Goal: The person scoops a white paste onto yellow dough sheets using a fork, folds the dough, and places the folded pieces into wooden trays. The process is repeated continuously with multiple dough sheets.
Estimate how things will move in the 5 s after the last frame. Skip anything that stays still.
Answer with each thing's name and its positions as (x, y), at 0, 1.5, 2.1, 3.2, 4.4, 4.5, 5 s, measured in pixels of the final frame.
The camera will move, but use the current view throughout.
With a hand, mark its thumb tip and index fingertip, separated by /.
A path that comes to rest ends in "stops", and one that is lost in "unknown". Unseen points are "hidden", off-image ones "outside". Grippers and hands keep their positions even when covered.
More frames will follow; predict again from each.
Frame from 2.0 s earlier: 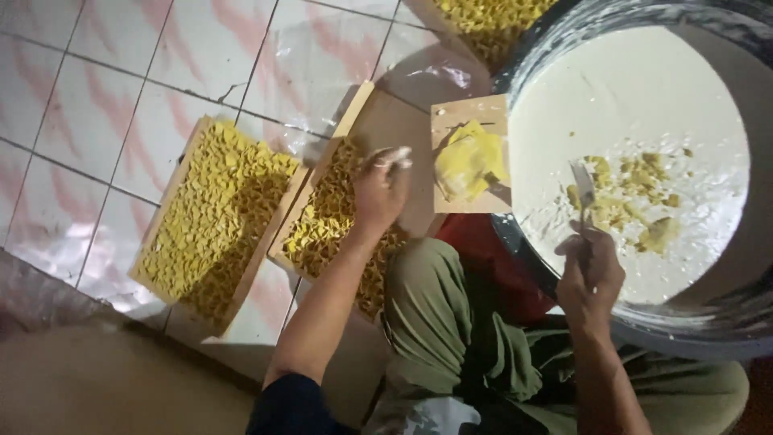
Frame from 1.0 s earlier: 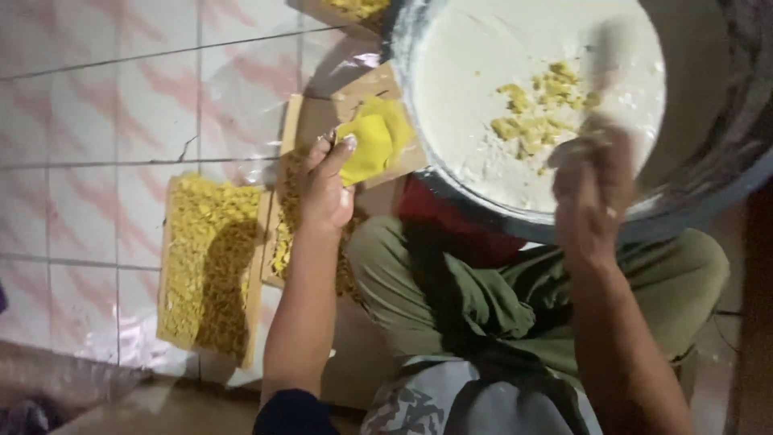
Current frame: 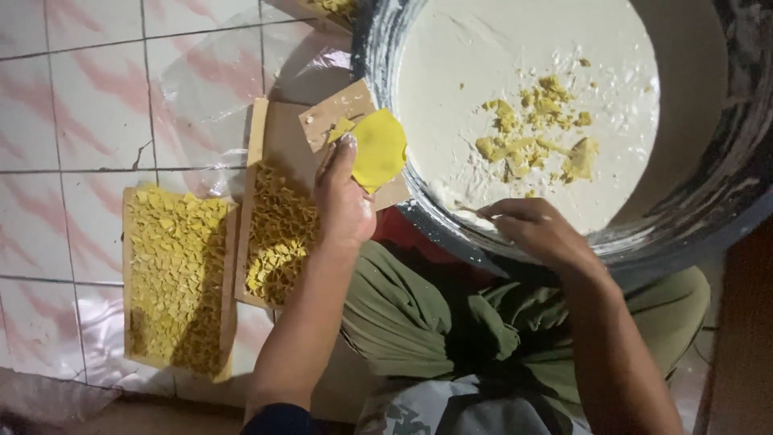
metal fork: (481, 215) (569, 168) (581, 193) (463, 160) (471, 159) (475, 159) (471, 164)
yellow dough sheet: (377, 149) (491, 210) (521, 212) (289, 209) hidden hidden hidden
left hand: (346, 139)/(354, 134) (473, 188)/(484, 183) (497, 221)/(500, 213) (287, 219)/(287, 210) (316, 206)/(312, 189) (311, 186)/(310, 172) (368, 167)/(361, 170)
right hand: (501, 222)/(484, 218) (519, 214)/(527, 199) (533, 216)/(539, 202) (456, 206)/(463, 188) (460, 205)/(469, 185) (468, 204)/(474, 183) (464, 210)/(469, 194)

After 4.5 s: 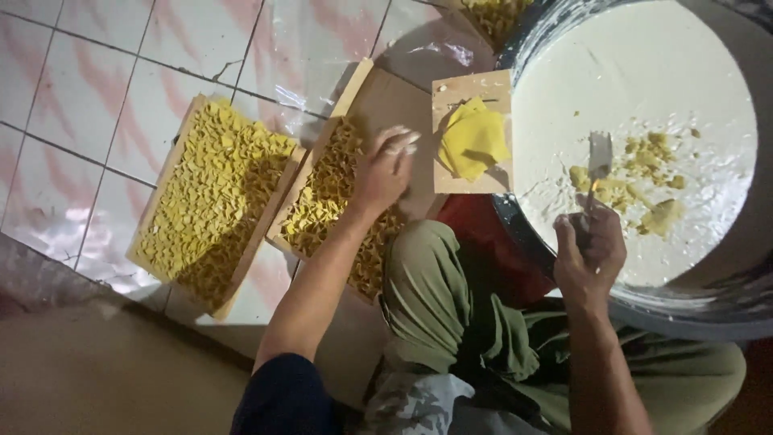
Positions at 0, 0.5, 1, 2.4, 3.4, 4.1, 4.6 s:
metal fork: (594, 179) (596, 180) (593, 176) (523, 116) (583, 248) (596, 229) (624, 201)
yellow dough sheet: (475, 139) (482, 137) (475, 140) (463, 140) (524, 137) (520, 155) (605, 158)
left hand: (409, 154)/(418, 140) (481, 153)/(471, 154) (469, 157)/(464, 156) (429, 122)/(432, 123) (507, 115)/(508, 119) (503, 139)/(504, 140) (573, 135)/(576, 145)
right hand: (568, 219)/(583, 201) (567, 222)/(581, 208) (575, 214)/(570, 212) (506, 165)/(507, 168) (602, 265)/(582, 251) (630, 260)/(611, 247) (645, 254)/(643, 233)

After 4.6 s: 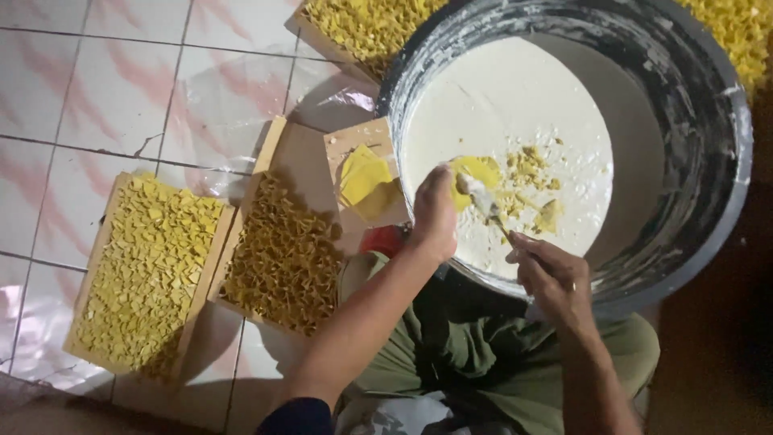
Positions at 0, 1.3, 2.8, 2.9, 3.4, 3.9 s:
metal fork: (495, 215) (574, 206) (428, 178) (427, 177) (431, 176) (370, 218)
yellow dough sheet: (473, 181) (501, 245) (333, 234) (332, 232) (316, 218) (330, 244)
left hand: (442, 167)/(452, 173) (485, 245)/(491, 242) (336, 253)/(342, 253) (339, 257)/(339, 255) (319, 231)/(319, 225) (318, 256)/(309, 249)
right hand: (520, 258)/(515, 240) (508, 246)/(536, 212) (418, 218)/(425, 196) (417, 219)/(423, 199) (419, 218)/(428, 198) (342, 259)/(349, 238)

